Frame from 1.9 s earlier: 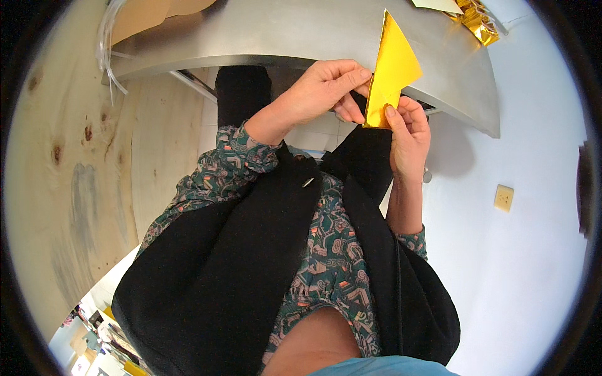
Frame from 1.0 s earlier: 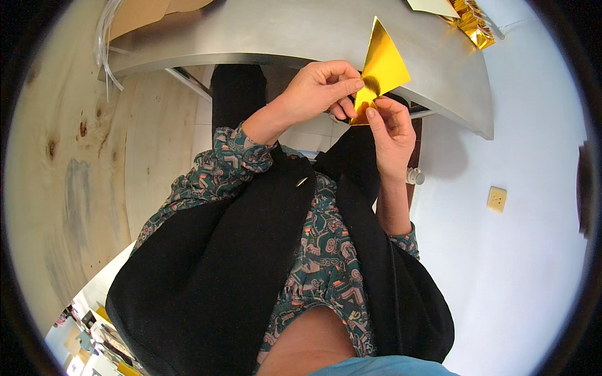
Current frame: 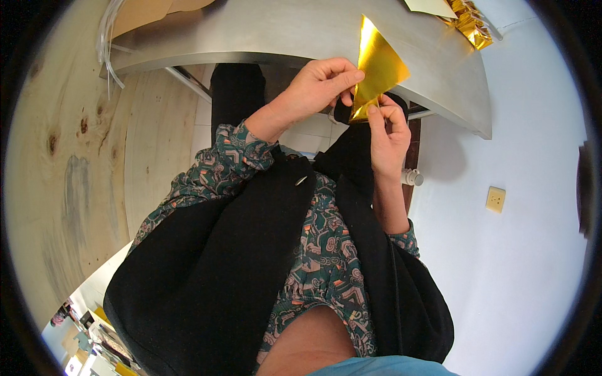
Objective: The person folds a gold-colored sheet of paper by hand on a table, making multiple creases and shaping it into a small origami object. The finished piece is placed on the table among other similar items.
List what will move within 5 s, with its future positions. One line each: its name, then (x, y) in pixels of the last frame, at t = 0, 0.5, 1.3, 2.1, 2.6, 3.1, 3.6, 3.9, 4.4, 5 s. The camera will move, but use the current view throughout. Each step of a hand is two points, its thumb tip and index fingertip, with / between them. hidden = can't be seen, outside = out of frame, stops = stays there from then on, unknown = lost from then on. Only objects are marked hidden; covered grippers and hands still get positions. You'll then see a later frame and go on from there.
gold foil paper sheet: (376, 71) (392, 89) (380, 114) (384, 127) (384, 128) (383, 131) (385, 127) (385, 127) (385, 120) (386, 115)
left hand: (360, 76)/(362, 84) (356, 110)/(370, 91) (353, 108)/(362, 89) (367, 108)/(367, 102) (371, 109)/(368, 107) (375, 109)/(366, 110) (375, 100)/(366, 104) (372, 93)/(359, 103) (374, 91)/(358, 107) (360, 93)/(351, 103)
right hand: (372, 108)/(372, 115) (397, 113)/(397, 104) (401, 123)/(405, 103) (383, 112)/(383, 99) (385, 114)/(385, 103) (384, 113)/(384, 106) (385, 111)/(386, 108) (389, 112)/(390, 109) (395, 107)/(394, 108) (395, 101)/(393, 104)

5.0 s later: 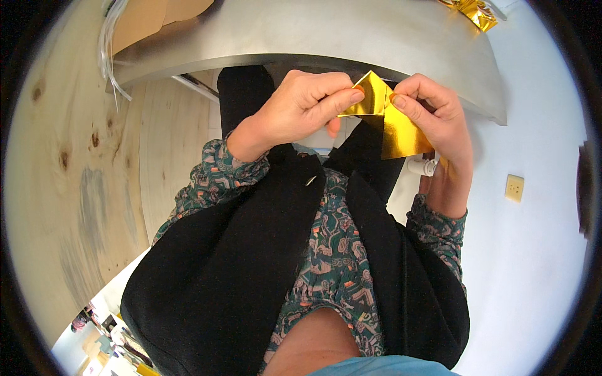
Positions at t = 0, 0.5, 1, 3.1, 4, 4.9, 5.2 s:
gold foil paper sheet: (389, 116) (375, 119) (383, 77) (375, 24) outside outside outside
left hand: (360, 95)/(351, 105) (367, 96)/(364, 98) (352, 56)/(343, 34) (367, 11)/(363, 21) outside/(367, 8) outside/(362, 6) outside/(360, 4)
right hand: (398, 100)/(396, 103) (385, 110)/(381, 106) (404, 85)/(409, 83) outside (372, 1)/(369, 5) (377, 4)/outside (380, 9)/outside

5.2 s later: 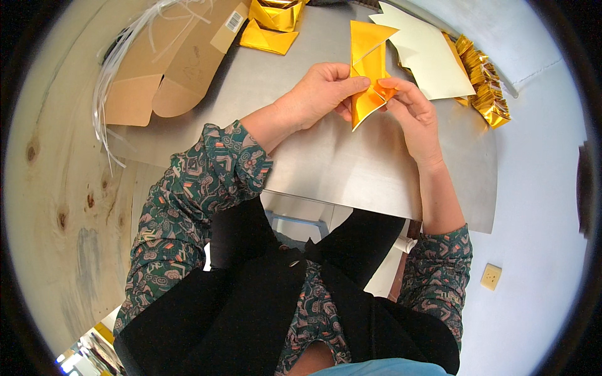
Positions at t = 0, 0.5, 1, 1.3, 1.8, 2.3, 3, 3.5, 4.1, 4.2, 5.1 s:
gold foil paper sheet: (371, 72) (380, 63) (379, 58) (374, 64) (370, 69) (377, 71) (370, 74) (368, 76) stops
left hand: (369, 79)/(370, 90) (357, 74)/(361, 73) (367, 87)/(363, 85) (368, 87)/(362, 89) (369, 95)/(358, 99) (364, 74)/(362, 83) (373, 84)/(371, 88) (363, 81)/(364, 86) (361, 80)/(363, 86) (360, 80)/(363, 87) (361, 82)/(364, 82)
right hand: (388, 99)/(381, 79) (394, 97)/(388, 84) (395, 95)/(388, 86) (395, 94)/(384, 87) (393, 93)/(382, 94) (404, 92)/(392, 90) (395, 95)/(386, 99) (392, 96)/(387, 91) stops

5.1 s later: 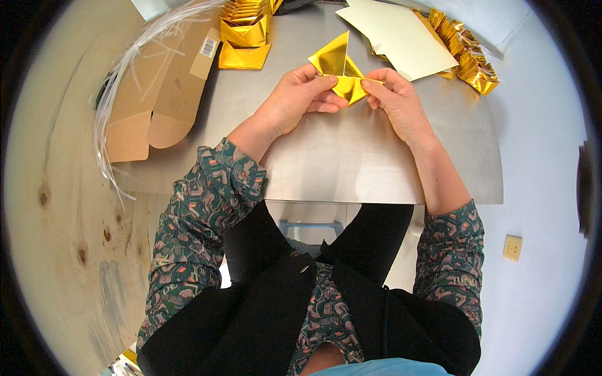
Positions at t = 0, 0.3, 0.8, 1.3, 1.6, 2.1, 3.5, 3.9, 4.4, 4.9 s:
gold foil paper sheet: (342, 71) (340, 65) (344, 69) (346, 71) (348, 74) (350, 77) (349, 71) (352, 75) (353, 78) (356, 83)
left hand: (333, 76)/(339, 75) (331, 69)/(336, 67) (338, 77)/(343, 73) (342, 79)/(346, 76) (345, 83)/(348, 80) (347, 86)/(350, 82) (344, 80)/(348, 76) (347, 85)/(351, 81) (347, 86)/(352, 83) (350, 90)/(355, 85)
right hand: (364, 79)/(362, 79) (366, 77)/(358, 76) (372, 77)/(363, 79) (367, 82)/(360, 81) (368, 84)/(361, 83) (372, 77)/(367, 83) (368, 91)/(366, 92) (371, 94)/(369, 97) (379, 82)/(375, 89) (383, 78)/(380, 88)

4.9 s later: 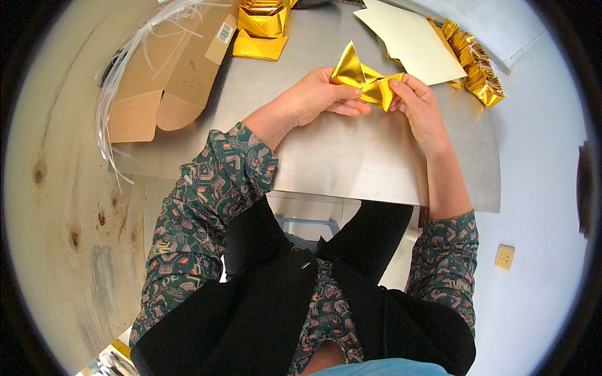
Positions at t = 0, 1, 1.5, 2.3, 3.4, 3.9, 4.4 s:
gold foil paper sheet: (367, 82) (363, 71) (364, 70) (361, 73) (379, 72) (365, 90) (373, 87)
left hand: (360, 88)/(365, 84) (358, 79)/(362, 77) (358, 74)/(362, 74) (363, 77)/(366, 77) (369, 81)/(371, 76) (344, 102)/(355, 92) (356, 88)/(360, 85)
right hand: (393, 79)/(389, 88) (387, 88)/(383, 91) (385, 93)/(383, 94) (379, 95)/(379, 77) (375, 88)/(381, 87) (438, 69)/(426, 62) (396, 87)/(391, 76)

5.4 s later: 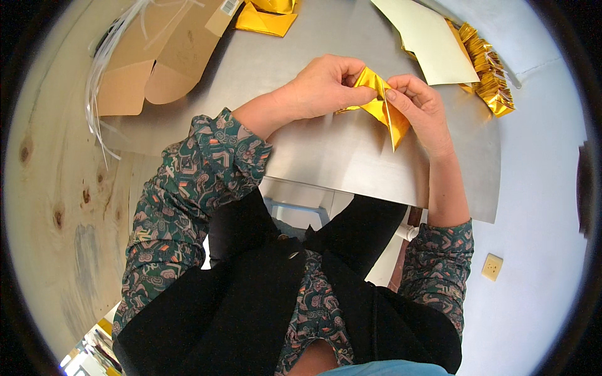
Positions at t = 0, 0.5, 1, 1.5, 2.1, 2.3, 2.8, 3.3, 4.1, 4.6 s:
gold foil paper sheet: (383, 103) (387, 103) (391, 103) (388, 105) (382, 92) (385, 93) (388, 107) (391, 114) (386, 119) (385, 122)
left hand: (370, 96)/(366, 94) (382, 73)/(376, 96) (387, 86)/(378, 102) (383, 87)/(375, 106) (378, 76)/(377, 92) (378, 79)/(373, 94) (381, 90)/(372, 106) (388, 96)/(374, 111) (388, 94)/(366, 103) (386, 98)/(373, 103)
right hand: (387, 91)/(382, 89) (394, 85)/(389, 89) (397, 84)/(391, 88) (390, 90)/(386, 90) (392, 95)/(388, 71) (398, 89)/(391, 70) (387, 91)/(379, 90) (390, 99)/(388, 102) (385, 103)/(386, 107) (385, 104)/(387, 108)

